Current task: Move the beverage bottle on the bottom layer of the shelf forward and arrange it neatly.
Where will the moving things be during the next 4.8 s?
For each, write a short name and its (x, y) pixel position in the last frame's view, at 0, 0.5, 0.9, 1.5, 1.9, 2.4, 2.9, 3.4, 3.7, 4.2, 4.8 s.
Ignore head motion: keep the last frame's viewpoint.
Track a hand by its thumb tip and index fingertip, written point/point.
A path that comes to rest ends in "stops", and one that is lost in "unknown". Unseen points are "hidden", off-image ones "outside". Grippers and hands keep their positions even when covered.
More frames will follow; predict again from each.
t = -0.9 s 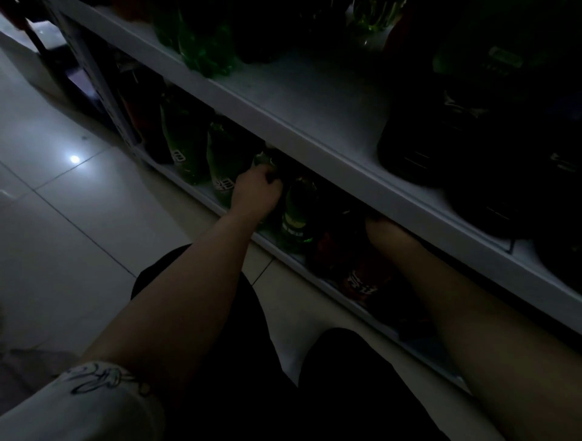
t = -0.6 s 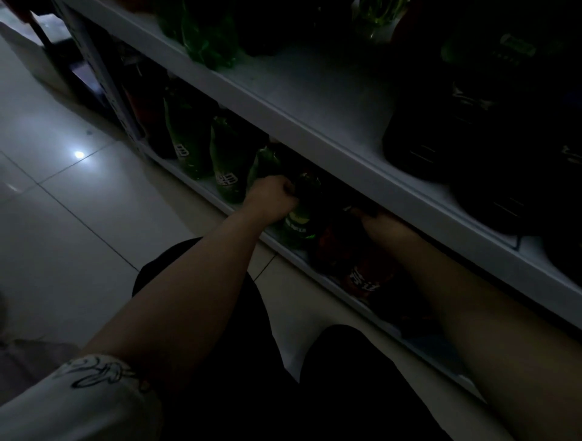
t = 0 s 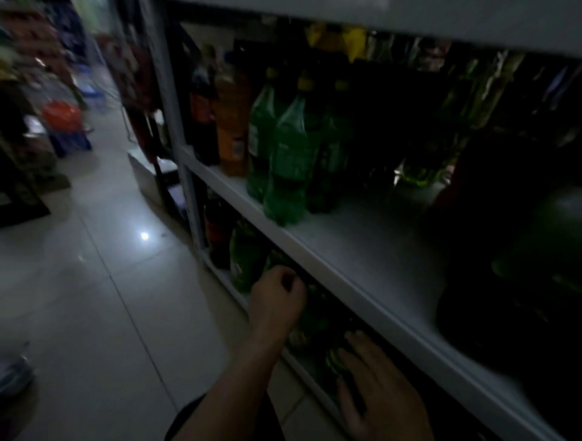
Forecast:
green Sprite bottle with yellow cap: (293, 156) (299, 154) (302, 155) (309, 165) stops
green Sprite bottle with yellow cap: (262, 138) (262, 138) (262, 138) (262, 138) (269, 134) (269, 134) (271, 136) (276, 137) (274, 138) stops
left hand: (301, 278)/(299, 277) (281, 177)/(286, 172) (292, 203)/(272, 196) (258, 202)/(254, 186) (274, 171)/(257, 150) (271, 176)/(260, 142) (269, 175)/(256, 144) (270, 180)/(258, 153) (268, 177)/(264, 158) (252, 153)/(213, 134) (249, 163)/(234, 136)
right hand: (339, 371)/(336, 347) (264, 173)/(314, 163) (266, 179)/(317, 164) (276, 198)/(311, 181) stops

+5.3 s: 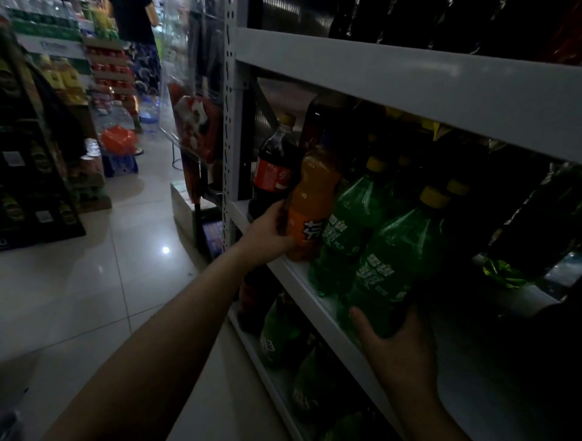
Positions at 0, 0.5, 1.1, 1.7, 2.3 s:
left hand: (307, 235)/(296, 205) (307, 211)/(302, 198) (313, 240)/(306, 208) (303, 242)/(299, 227) (286, 214)/(271, 192)

